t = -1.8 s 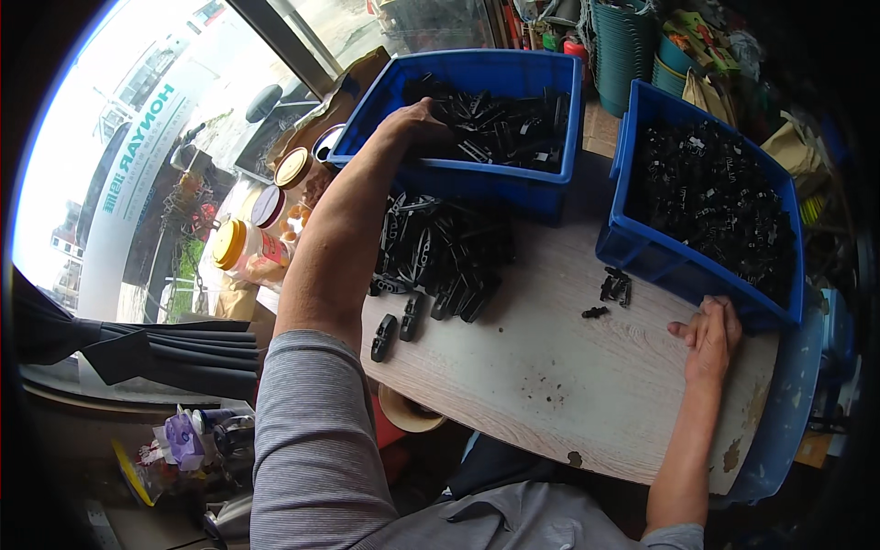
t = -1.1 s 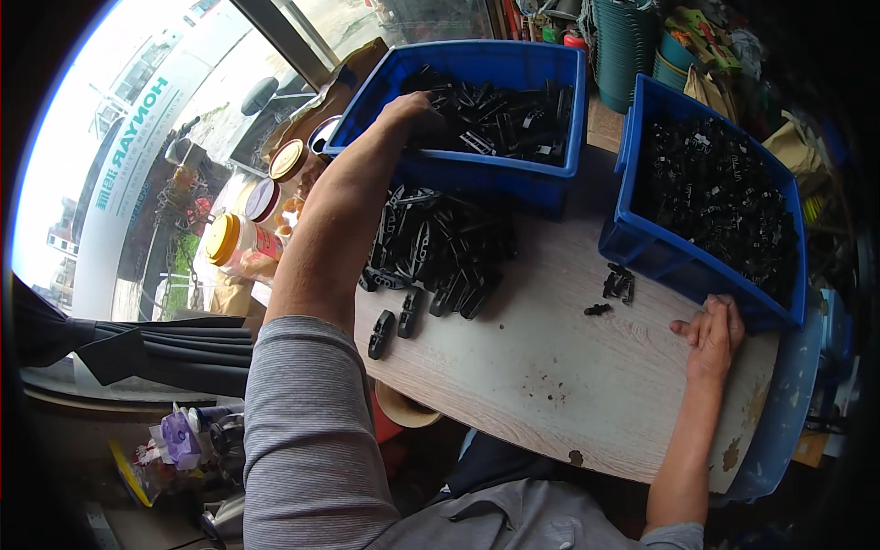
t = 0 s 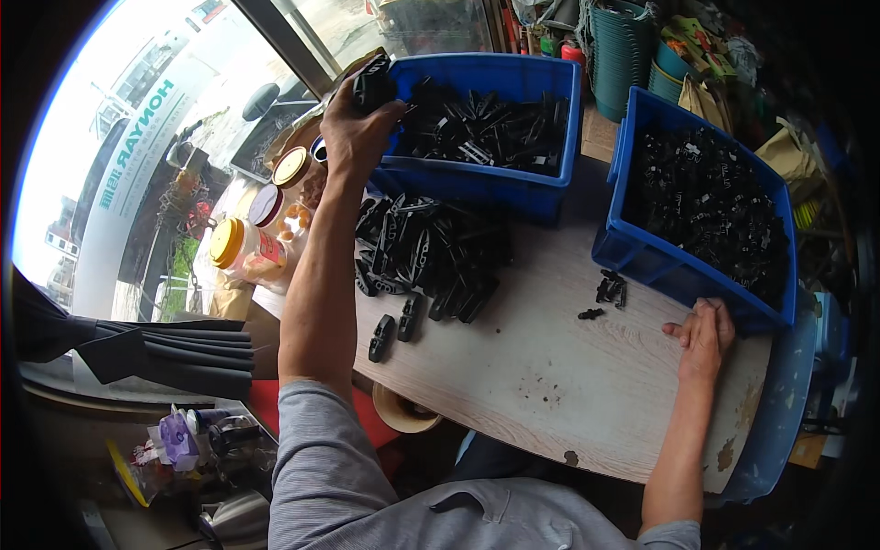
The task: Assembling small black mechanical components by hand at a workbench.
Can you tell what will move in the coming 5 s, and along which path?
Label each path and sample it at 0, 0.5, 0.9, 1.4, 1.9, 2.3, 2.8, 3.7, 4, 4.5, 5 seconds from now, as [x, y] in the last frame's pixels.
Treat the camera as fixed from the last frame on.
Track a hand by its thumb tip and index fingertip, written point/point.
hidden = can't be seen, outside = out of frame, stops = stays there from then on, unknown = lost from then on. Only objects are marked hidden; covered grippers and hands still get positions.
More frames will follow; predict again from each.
handful of black plastic housings: [371, 82] [382, 229] [371, 222] stops
black oblong plastic housing: [381, 338] [381, 338] [381, 338] [382, 333] [501, 364] [530, 339] [520, 347] [520, 347] [520, 347] [520, 347] [536, 335]
small black mechanical insert: [591, 313] [591, 313] [591, 313] [591, 313] [591, 313] [591, 313] [591, 313] [595, 352] [601, 369] [586, 367] [592, 363]
left hand: [401, 105]/[379, 79] [402, 234]/[377, 207] [362, 214]/[343, 201] [386, 343]/[373, 333] [493, 368]/[490, 355] [524, 344]/[518, 336] [504, 379]/[497, 370] [575, 372]/[582, 345] [589, 371]/[594, 355] [580, 361]/[583, 362] [528, 348]/[525, 335]
right hand: [707, 299]/[699, 307] [705, 298]/[700, 309] [711, 289]/[701, 297] [702, 289]/[697, 298] [688, 286]/[685, 288] [671, 289]/[671, 287] [607, 309]/[614, 295] [605, 351]/[604, 356] [609, 363]/[602, 366] [594, 369]/[595, 358] [606, 362]/[605, 360]

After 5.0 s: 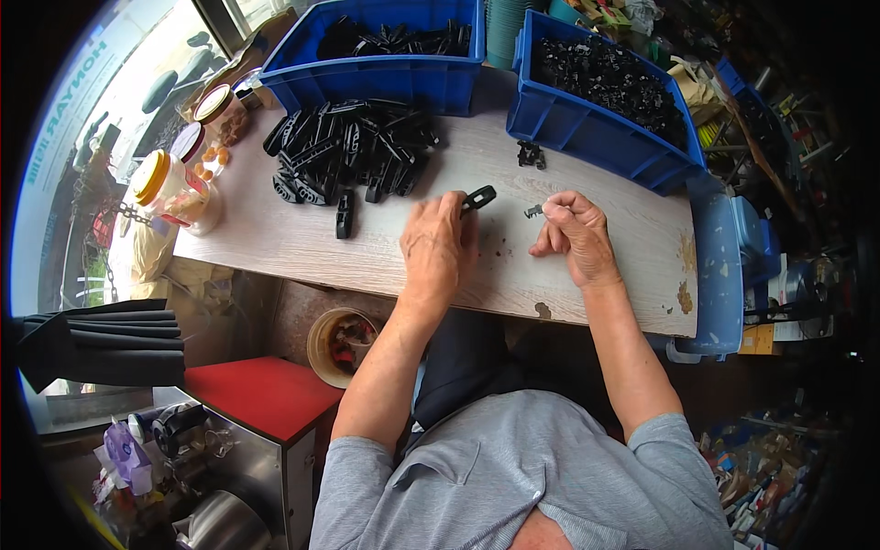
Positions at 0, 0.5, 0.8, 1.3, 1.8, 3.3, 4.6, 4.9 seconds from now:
black oblong plastic housing: [474, 201] [521, 225] [520, 224] [516, 221] [530, 229] hidden hidden hidden
small black mechanical insert: hidden hidden hidden hidden hidden hidden [521, 201] [521, 221]
left hand: [469, 217]/[464, 202] [536, 232]/[530, 217] [534, 225]/[526, 214] [519, 213]/[519, 216] [473, 229]/[454, 213] [413, 217]/[410, 212] [512, 201]/[516, 206] [514, 219]/[513, 217]
right hand: [548, 209]/[545, 209] [547, 211]/[546, 211] [544, 212]/[544, 209] [540, 206]/[541, 226] [551, 207]/[553, 230] [520, 159]/[528, 163] [534, 205]/[531, 205] [526, 218]/[524, 216]

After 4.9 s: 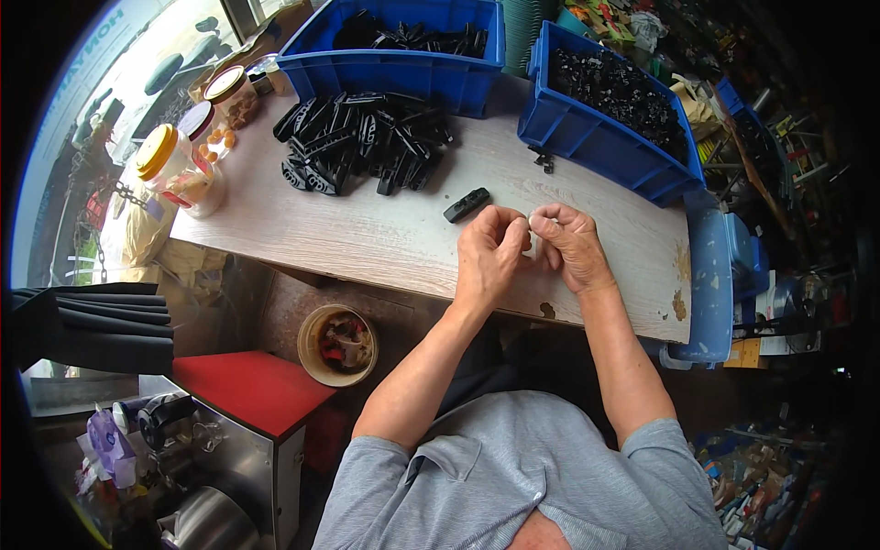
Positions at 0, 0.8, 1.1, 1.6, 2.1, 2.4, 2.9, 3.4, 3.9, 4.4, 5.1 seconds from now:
black oblong plastic housing: [466, 205] [517, 225] [523, 225] [519, 222] [521, 228] [553, 209] [678, 226] hidden hidden hidden hidden
black oblong plastic housing: hidden hidden hidden hidden hidden hidden [457, 171] [480, 191] stops
small black mechanical insert: hidden hidden hidden hidden hidden hidden hidden hidden hidden [556, 181] [539, 212]
left hand: [523, 220]/[522, 219] [528, 233]/[521, 218] [536, 234]/[531, 220] [522, 213]/[522, 219] [524, 220]/[515, 217] [431, 194]/[433, 179] [451, 197]/[459, 174] [475, 203]/[479, 186] [488, 242]/[481, 227] [529, 217]/[516, 208] [529, 199]/[531, 209]
right hand: [535, 220]/[532, 219] [553, 213]/[548, 213] [551, 215]/[546, 213] [543, 209]/[539, 225] [545, 212]/[548, 238] [578, 198]/[574, 230] [684, 225]/[670, 233] [581, 181]/[581, 187] [545, 168]/[553, 169] [556, 183]/[560, 185] [542, 222]/[542, 213]

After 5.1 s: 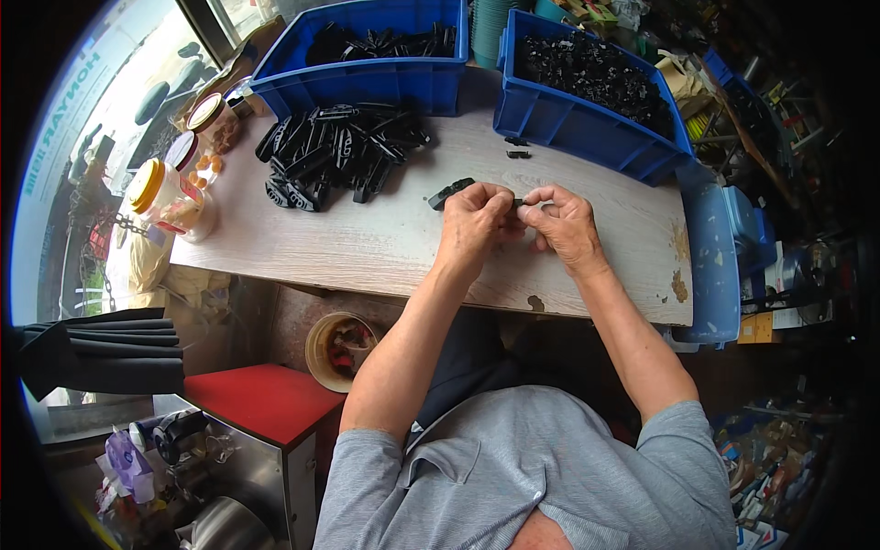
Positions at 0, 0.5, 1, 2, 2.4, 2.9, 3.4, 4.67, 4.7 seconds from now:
black oblong plastic housing: [451, 194] [451, 194] [495, 210] [515, 216] [511, 217] [518, 217] [539, 202] hidden hidden
left hand: [507, 192]/[511, 201] [502, 204]/[489, 193] [489, 213]/[480, 197] [514, 205]/[513, 210] [505, 205]/[506, 209] [413, 150]/[412, 127] [431, 165]/[440, 147] [463, 207]/[455, 187] [464, 206]/[456, 186]
right hand: [524, 214]/[524, 204] [525, 215]/[527, 212] [540, 204]/[539, 200] [531, 204]/[529, 208] [519, 202]/[531, 229] [544, 201]/[546, 228] [560, 194]/[557, 215] [540, 154]/[543, 153] [535, 153]/[538, 151]

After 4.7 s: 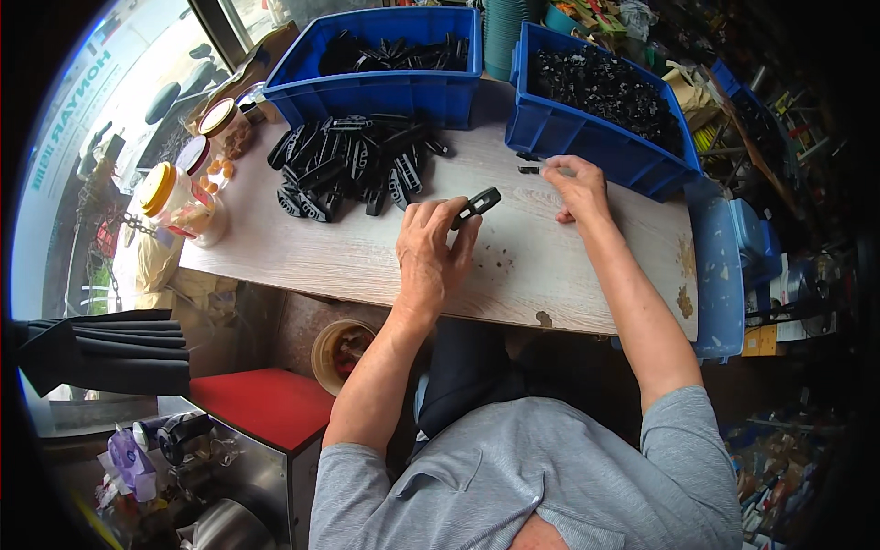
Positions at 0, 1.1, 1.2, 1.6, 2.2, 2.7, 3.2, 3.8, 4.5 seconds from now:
black oblong plastic housing: [477, 206] [471, 220] [471, 220] [471, 220] [479, 216] [480, 224] [525, 244] [536, 241] [533, 244]
small black mechanical insert: [528, 169] [545, 230] [541, 234] [528, 237] [531, 235] [531, 224] [539, 234] hidden hidden
left hand: [474, 221]/[466, 201] [533, 217]/[528, 231] [533, 220]/[528, 231] [516, 229]/[518, 231] [495, 219]/[472, 215] [478, 237]/[473, 220] [545, 248]/[538, 237] [535, 229]/[534, 233] [524, 233]/[526, 237]
right hand: [544, 168]/[547, 166] [537, 236]/[533, 228] [535, 240]/[533, 231] [528, 246]/[530, 232] [544, 234]/[541, 232] [546, 224]/[544, 221] [554, 230]/[550, 224] [552, 230]/[547, 227] [542, 223]/[539, 242]

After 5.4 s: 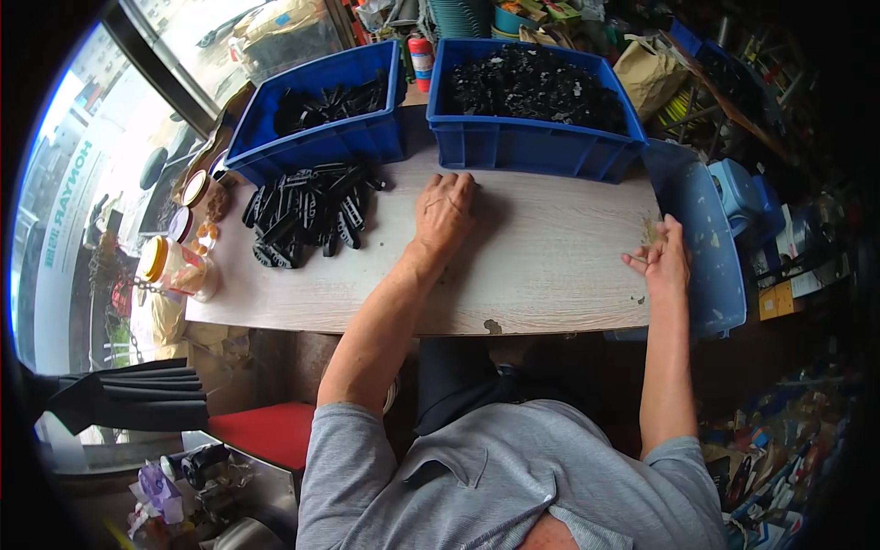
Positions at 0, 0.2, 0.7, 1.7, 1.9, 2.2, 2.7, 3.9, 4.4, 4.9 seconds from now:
black oblong plastic housing: [348, 231] [348, 231] [348, 231] [348, 231] [358, 233] [373, 236] [409, 245] [450, 256] [494, 254] [495, 250]
small black mechanical insert: [480, 200] [485, 205] [493, 216] [513, 242] [511, 241] [512, 242] [515, 239] [513, 238] [508, 243] hidden
left hand: [465, 200]/[466, 191] [475, 211]/[474, 202] [512, 238]/[512, 242] [474, 245]/[462, 236] [376, 243]/[361, 226] [389, 267]/[387, 250] [412, 253]/[398, 249] [439, 265]/[433, 244] [508, 257]/[501, 245] [509, 249]/[505, 245]
right hand: [670, 214]/[655, 223] [592, 214]/[589, 217] [515, 230]/[517, 234] [521, 241]/[521, 239] [522, 235]/[524, 236] [524, 237]/[526, 238] [526, 234]/[527, 235] [526, 234]/[526, 234] [520, 240]/[520, 238] [517, 241]/[516, 236]

